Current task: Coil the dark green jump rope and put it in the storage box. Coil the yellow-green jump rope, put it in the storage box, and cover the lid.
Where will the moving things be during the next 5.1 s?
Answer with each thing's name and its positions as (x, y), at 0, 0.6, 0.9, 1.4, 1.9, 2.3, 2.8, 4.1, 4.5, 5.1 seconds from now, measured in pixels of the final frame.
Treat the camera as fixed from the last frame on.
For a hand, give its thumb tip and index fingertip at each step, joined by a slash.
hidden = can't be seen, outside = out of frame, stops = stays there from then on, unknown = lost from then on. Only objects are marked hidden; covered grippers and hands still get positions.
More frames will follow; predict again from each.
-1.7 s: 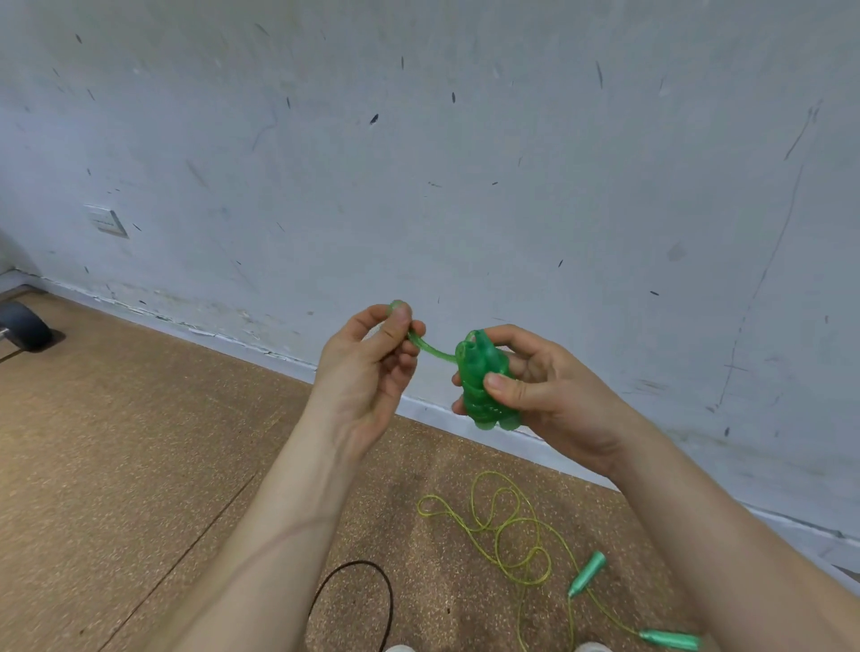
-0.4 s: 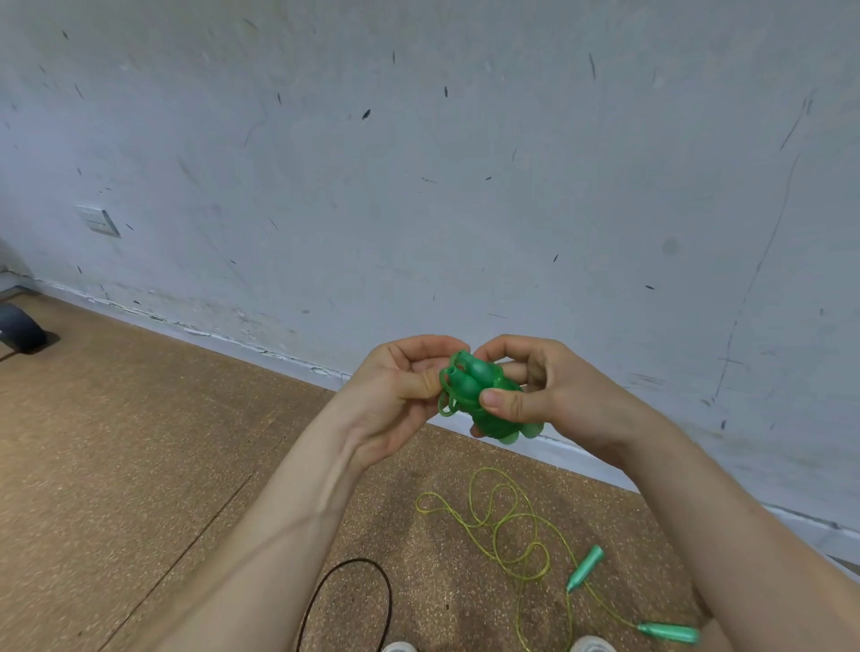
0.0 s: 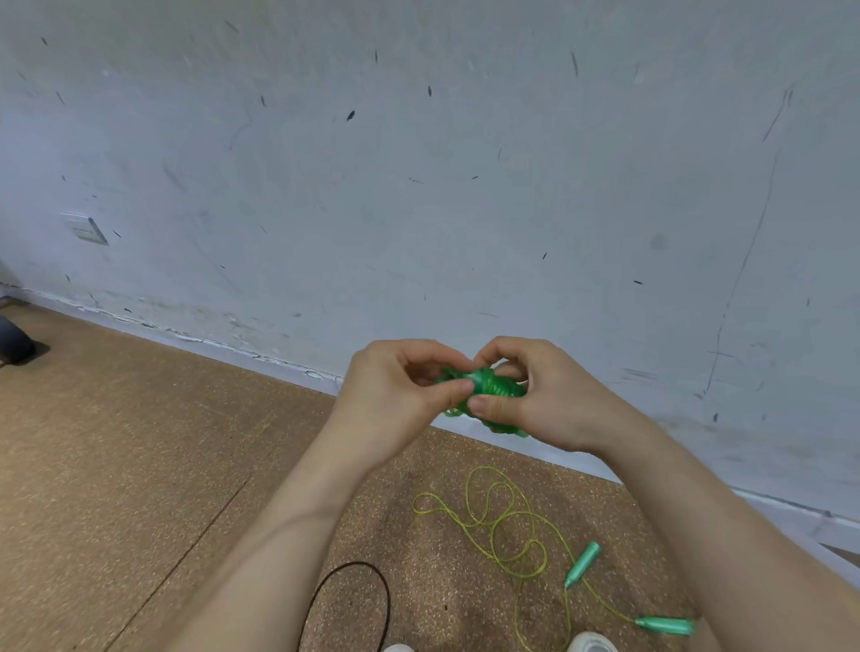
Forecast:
dark green jump rope: (492, 393) (483, 360) (479, 376) (528, 361) outside outside outside outside stops
yellow-green jump rope: (521, 543) (521, 543) (521, 543) (521, 543) (521, 543) (521, 543) (521, 543) (521, 543) (521, 543) (652, 513)
left hand: (471, 382)/(475, 363) (438, 345)/(441, 353) (455, 375)/(451, 362) (567, 404)/(542, 327) outside outside outside (651, 580)/(680, 577) (605, 588)/(572, 551) (647, 513)/(662, 504)
right hand: (467, 401)/(473, 378) (461, 369)/(476, 354) (466, 350)/(460, 351) (557, 347)/(511, 349) outside outside outside (818, 587)/(795, 570) outside/(659, 604) (662, 486)/(648, 500)

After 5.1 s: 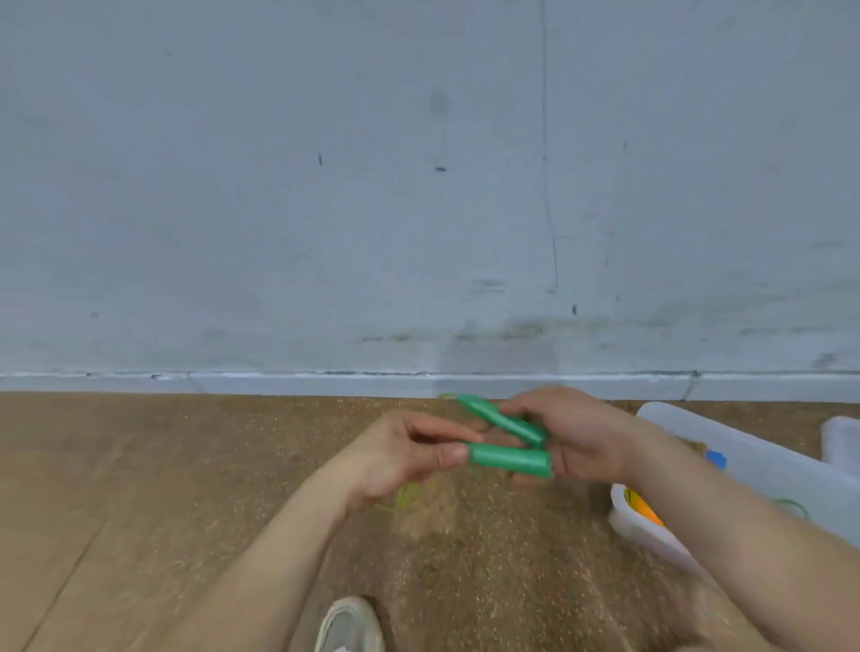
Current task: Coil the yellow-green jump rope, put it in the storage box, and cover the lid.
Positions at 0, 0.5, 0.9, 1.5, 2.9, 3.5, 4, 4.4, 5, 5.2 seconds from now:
yellow-green jump rope: (504, 441) (244, 377) (279, 353) (261, 315) (248, 374) (219, 338) (296, 272) (291, 306) (258, 380) (247, 368)
left hand: (469, 458)/(487, 441) outside/(5, 401) (109, 341)/(113, 364) (58, 294)/(78, 264) (180, 359)/(161, 345) (125, 320)/(120, 321) (259, 403)/(231, 372) (213, 350)/(193, 360) (151, 410)/(147, 364) (150, 396)/(152, 364)
right hand: (493, 416)/(480, 436) (58, 395)/(49, 463) (156, 366)/(145, 403) (141, 289)/(147, 350) (95, 359)/(166, 351) (61, 372)/(84, 323) (228, 267)/(252, 238) (209, 318)/(225, 281) (142, 401)/(159, 366) (117, 354)/(109, 354)

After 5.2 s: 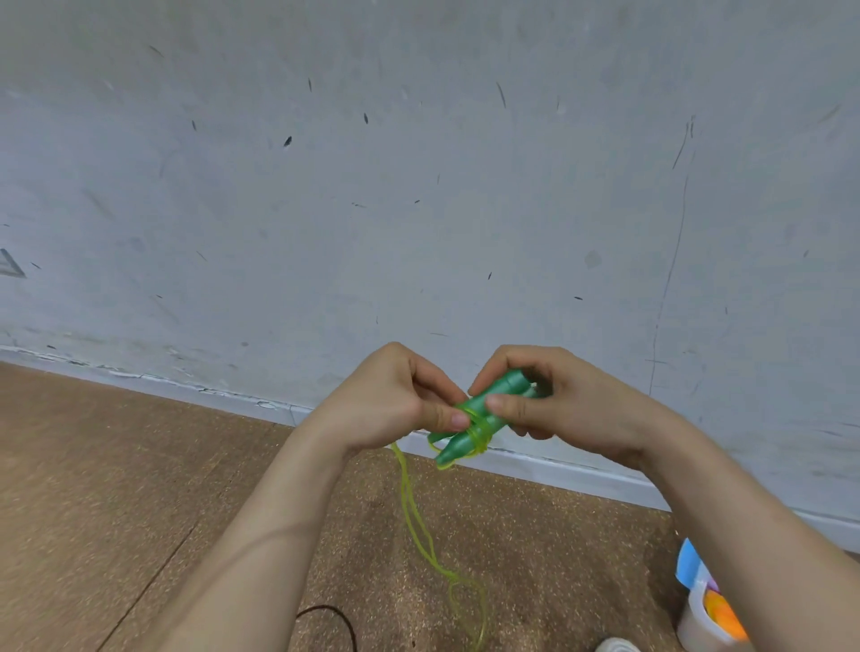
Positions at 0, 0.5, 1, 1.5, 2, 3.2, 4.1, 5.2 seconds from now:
yellow-green jump rope: (478, 421) (484, 363) (510, 343) (510, 381) (503, 415) (501, 340) (493, 410) (483, 375)
left hand: (466, 428)/(471, 410) (472, 372)/(481, 368) (481, 443)/(490, 427) (497, 404)/(480, 409) (491, 394)/(498, 392) (506, 386)/(493, 373) (491, 393)/(491, 401) (484, 376)/(489, 374)
right hand: (480, 402)/(475, 402) (512, 353)/(495, 342) (530, 333)/(530, 326) (510, 361)/(509, 366) (505, 394)/(506, 387) (529, 340)/(526, 325) (497, 389)/(491, 381) (513, 354)/(501, 338)

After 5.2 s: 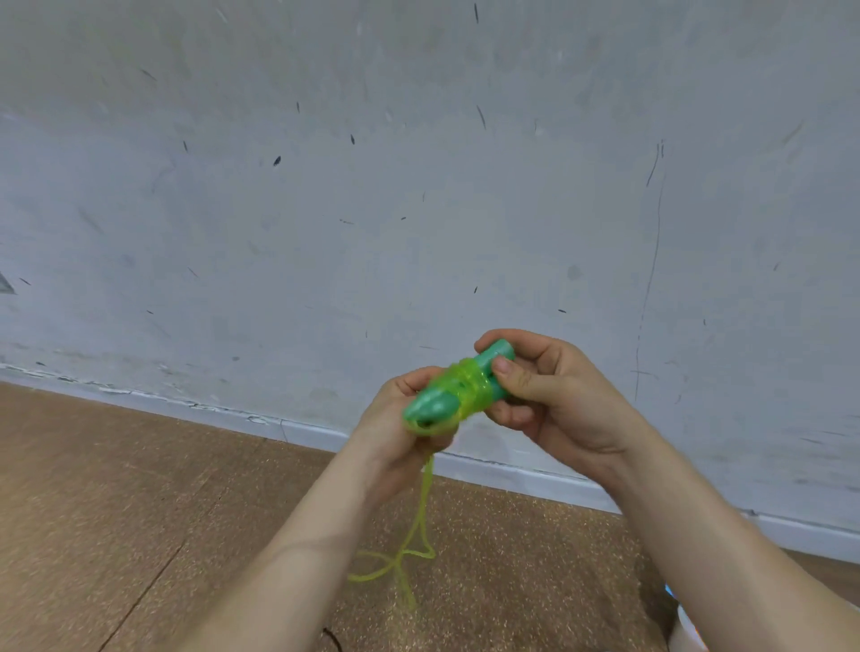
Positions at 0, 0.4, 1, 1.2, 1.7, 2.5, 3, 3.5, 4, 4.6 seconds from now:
yellow-green jump rope: (461, 389) (474, 367) (476, 422) (474, 428) (479, 447) (495, 379) (491, 425) (476, 428) (469, 432) (446, 380)
left hand: (463, 390)/(466, 388) (478, 431)/(465, 420) (486, 399)/(469, 404) (477, 388)/(468, 398) (464, 402)/(470, 416) (470, 478)/(478, 451) (496, 409)/(482, 415) (489, 403)/(476, 395) (465, 394)/(474, 403) (449, 372)/(455, 375)
right hand: (488, 368)/(477, 353) (496, 360)/(506, 346) (480, 391)/(481, 383) (480, 383)/(459, 374) (481, 401)/(460, 391) (513, 365)/(520, 357) (495, 392)/(494, 385) (491, 381)/(464, 367) (493, 393)/(473, 387) (483, 353)/(463, 346)

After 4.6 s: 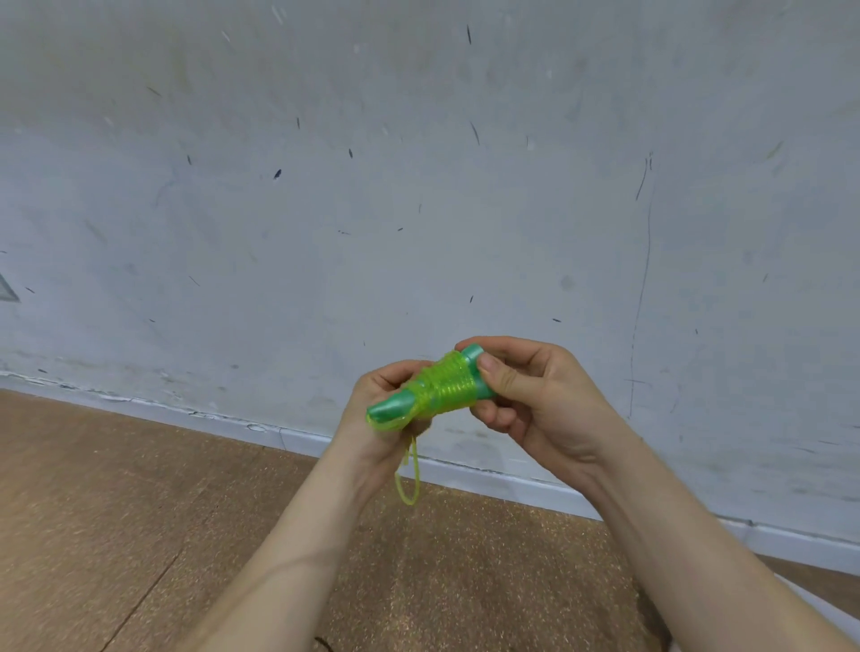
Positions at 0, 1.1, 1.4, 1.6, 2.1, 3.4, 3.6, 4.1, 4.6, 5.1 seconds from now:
yellow-green jump rope: (437, 387) (461, 443) (457, 447) (447, 428) (505, 374) (491, 421) (485, 408) (475, 416) (461, 424) (433, 391)
left hand: (441, 380)/(446, 382) (464, 395)/(458, 399) (453, 393)/(460, 400) (455, 375)/(460, 407) (472, 427)/(461, 438) (476, 432)/(485, 421) (470, 434)/(456, 418) (457, 413)/(446, 410) (448, 418)/(428, 419) (410, 399)/(415, 400)
right hand: (472, 361)/(453, 354) (474, 400)/(456, 390) (472, 400)/(451, 396) (473, 396)/(452, 386) (535, 352)/(524, 337) (480, 403)/(469, 382) (480, 393)/(464, 367) (473, 396)/(457, 371) (465, 447)/(451, 392) (424, 398)/(413, 373)

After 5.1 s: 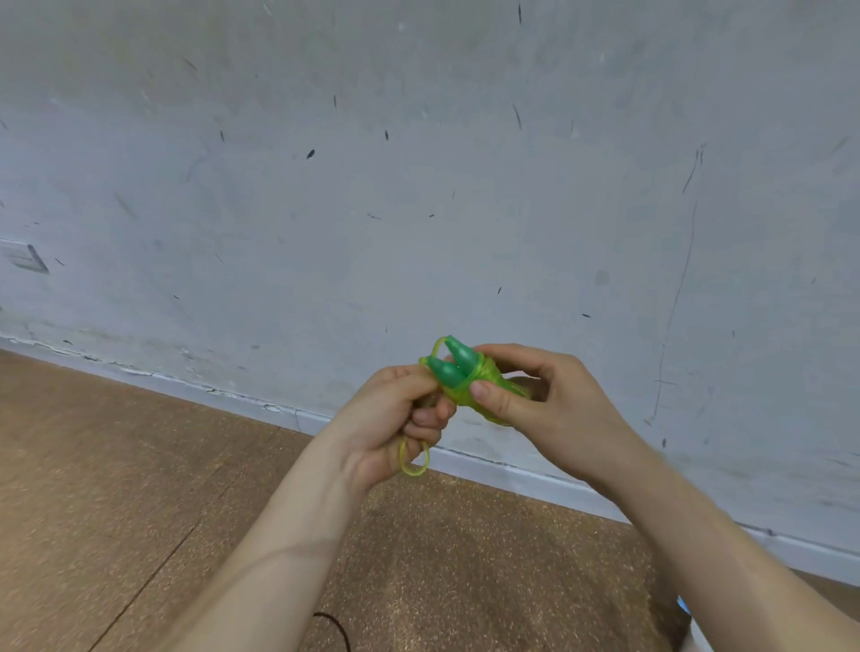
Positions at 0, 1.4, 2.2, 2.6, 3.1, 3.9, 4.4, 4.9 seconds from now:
yellow-green jump rope: (473, 379) (518, 404) (493, 408) (491, 411) (485, 397) (496, 415) (510, 424) (528, 477)
left hand: (446, 386)/(453, 387) (509, 384)/(513, 376) (484, 357)/(494, 334) (482, 364)/(480, 347) (471, 364)/(462, 380) (479, 411)/(482, 378) (489, 372)/(499, 391) (519, 437)/(463, 443)
right hand: (466, 385)/(455, 359) (502, 380)/(497, 370) (485, 380)/(495, 379) (479, 385)/(490, 385) (464, 396)/(477, 403) (483, 426)/(468, 393) (503, 417)/(479, 396) (524, 464)/(485, 441)

